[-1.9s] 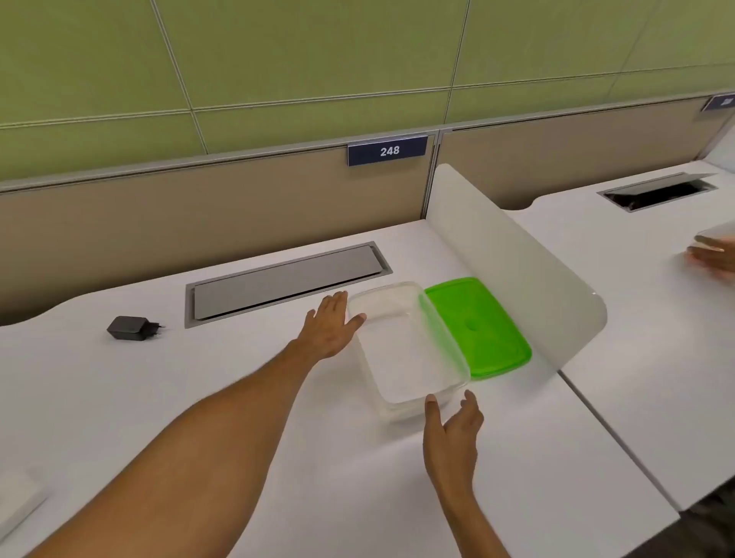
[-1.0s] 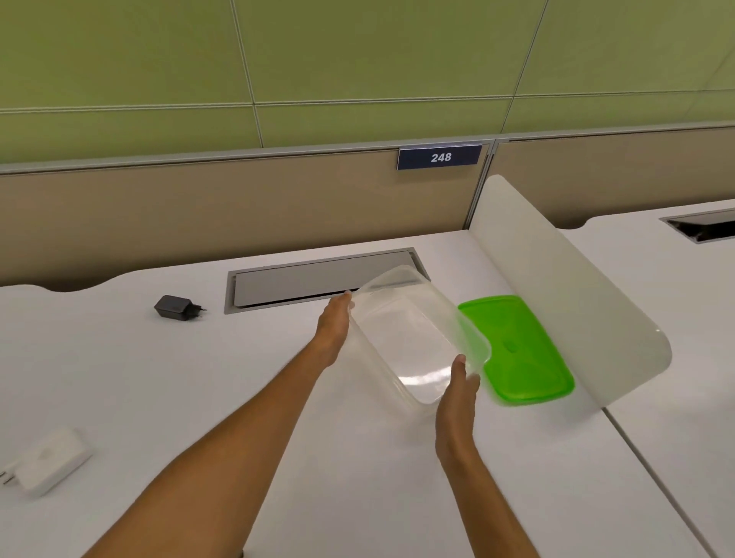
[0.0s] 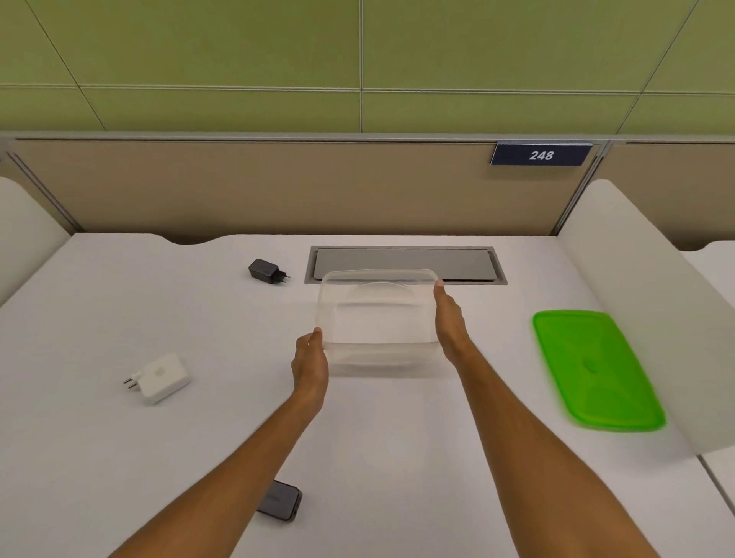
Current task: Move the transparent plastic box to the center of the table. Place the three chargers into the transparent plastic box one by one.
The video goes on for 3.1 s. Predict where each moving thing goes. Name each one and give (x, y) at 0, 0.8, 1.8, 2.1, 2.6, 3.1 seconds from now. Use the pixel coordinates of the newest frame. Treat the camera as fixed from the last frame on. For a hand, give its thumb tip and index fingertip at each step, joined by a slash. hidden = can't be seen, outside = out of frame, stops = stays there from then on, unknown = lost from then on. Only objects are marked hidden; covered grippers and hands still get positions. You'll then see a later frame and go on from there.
larger gray-black charger: (280, 500) (280, 500) (270, 499) (261, 493) (278, 439) (352, 297)
left hand: (313, 332)/(320, 335) (288, 352)/(288, 342) (274, 402)/(268, 372) stops
right hand: (441, 279)/(437, 292) (407, 289)/(425, 277) (254, 486)/(275, 447) (251, 511)/(270, 473) (278, 444)/(292, 433) (346, 302)/(360, 300)

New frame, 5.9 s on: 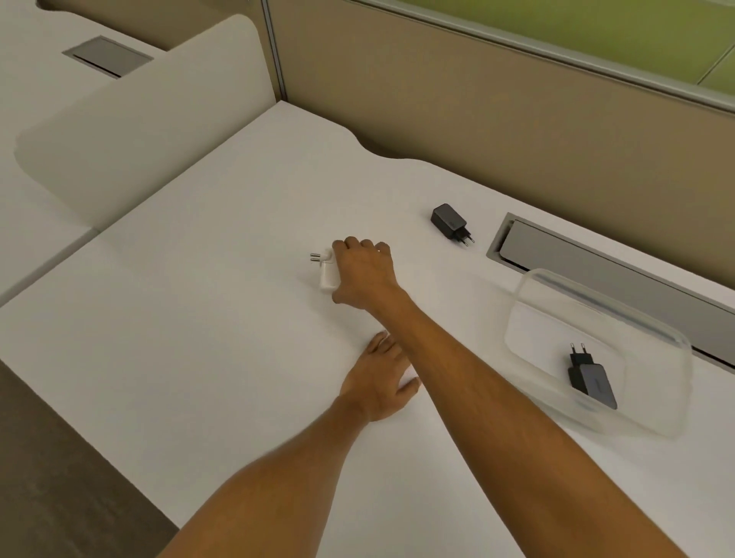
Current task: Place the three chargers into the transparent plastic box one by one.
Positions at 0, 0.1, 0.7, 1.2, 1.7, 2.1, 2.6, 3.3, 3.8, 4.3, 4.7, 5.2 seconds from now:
small black charger: (450, 222) (450, 222) (450, 222) (450, 222) (450, 222) (450, 222) (450, 222) (447, 219) (451, 219) (516, 215) (575, 276) (567, 328)
white charger: (331, 272) (346, 257) (532, 250) (532, 326) (521, 341) (530, 348) stops
right hand: (339, 292)/(340, 250) (352, 280)/(359, 234) (522, 282)/(562, 241) (519, 355)/(548, 329) (517, 356)/(533, 339) (520, 280)/(550, 257) (460, 248)/(474, 232) (452, 230)/(464, 222) (457, 228)/(467, 223) (532, 232)/(538, 237) (586, 293)/(590, 288) (573, 335)/(584, 332)

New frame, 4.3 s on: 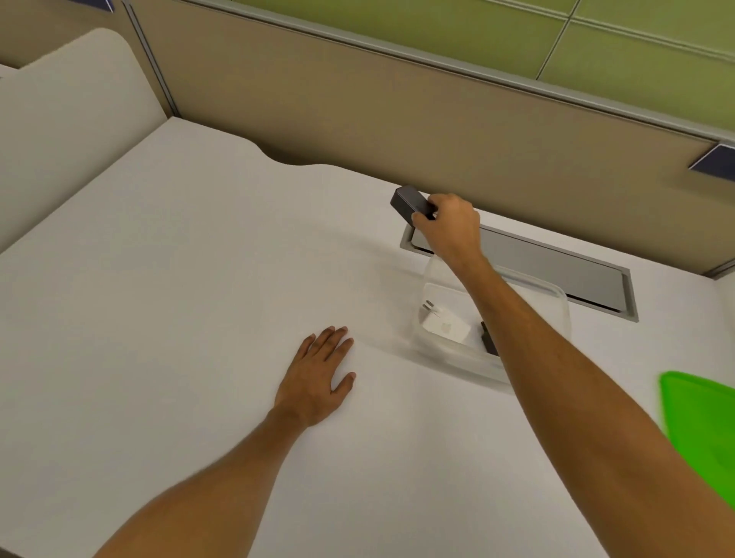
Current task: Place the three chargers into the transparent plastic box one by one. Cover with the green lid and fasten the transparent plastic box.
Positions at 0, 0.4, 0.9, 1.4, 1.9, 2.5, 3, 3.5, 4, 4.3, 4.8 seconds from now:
green plastic lid: (705, 428) (705, 428) (705, 428) (705, 428) (705, 428) (705, 428) outside outside outside (620, 337) (562, 307)
small black charger: (411, 205) (468, 253) (472, 299) (462, 302) (468, 308) (468, 308) (468, 308) (468, 308) (468, 308) (468, 308) hidden
left hand: (351, 370)/(348, 337) (351, 371)/(349, 337) (351, 372)/(348, 337) (351, 373)/(350, 337) (351, 374)/(349, 338) (353, 376)/(349, 338) (354, 366)/(354, 332) (410, 337)/(405, 297) (489, 317)/(477, 267) (468, 293)/(460, 252) (447, 280)/(438, 246)
right hand: (426, 218)/(433, 222) (477, 265)/(481, 260) (478, 304)/(487, 300) (473, 302)/(478, 297) (597, 321)/(588, 314) (680, 473)/(694, 477) (692, 496)/(687, 490) outside outside (712, 336)/(718, 298) (617, 273)/(609, 267)

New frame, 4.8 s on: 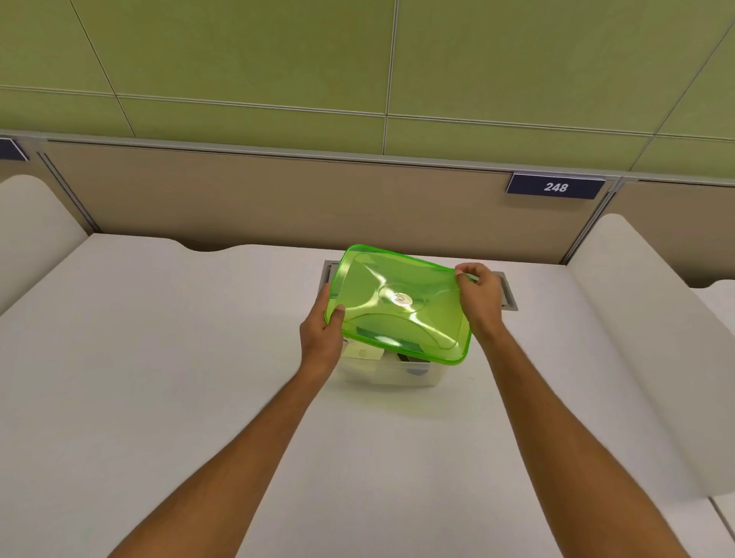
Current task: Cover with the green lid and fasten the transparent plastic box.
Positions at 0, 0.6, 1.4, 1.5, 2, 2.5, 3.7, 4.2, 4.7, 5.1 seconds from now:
green plastic lid: (400, 303) (392, 323) (394, 329) stops
left hand: (339, 309)/(327, 286) (337, 337)/(324, 317) (335, 301)/(335, 296) (338, 299)/(341, 293) (339, 298)/(344, 290) (344, 283)/(347, 293) (342, 283)/(339, 298) (344, 276)/(340, 296) (343, 273)/(340, 294) (400, 314)/(385, 292)
right hand: (458, 274)/(453, 271) (425, 294)/(424, 289) (445, 289)/(442, 306) (444, 293)/(441, 303) (445, 296)/(441, 306) (445, 290)/(447, 304) (443, 288)/(448, 303) (444, 288)/(444, 304) (434, 276)/(437, 303) (446, 290)/(463, 312)

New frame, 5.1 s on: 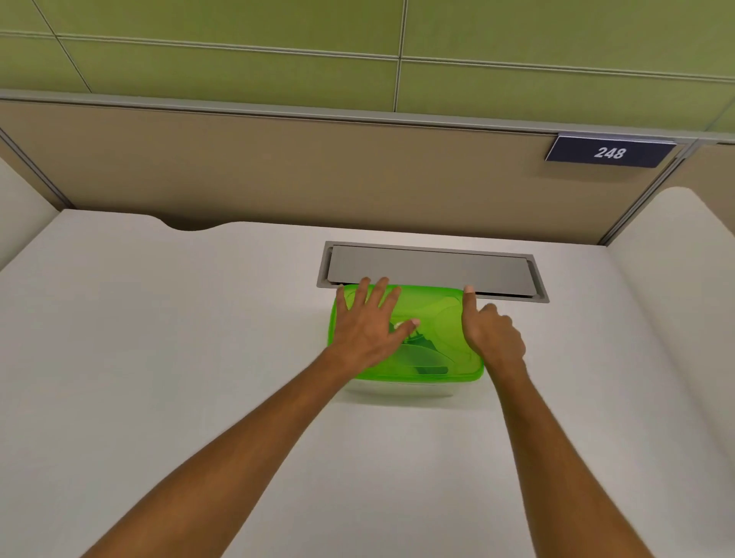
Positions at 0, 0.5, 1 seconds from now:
left hand: (414, 319)/(395, 287) (423, 345)/(402, 298) (425, 346)/(402, 296)
right hand: (470, 288)/(488, 310) (483, 320)/(484, 349) (485, 323)/(483, 347)

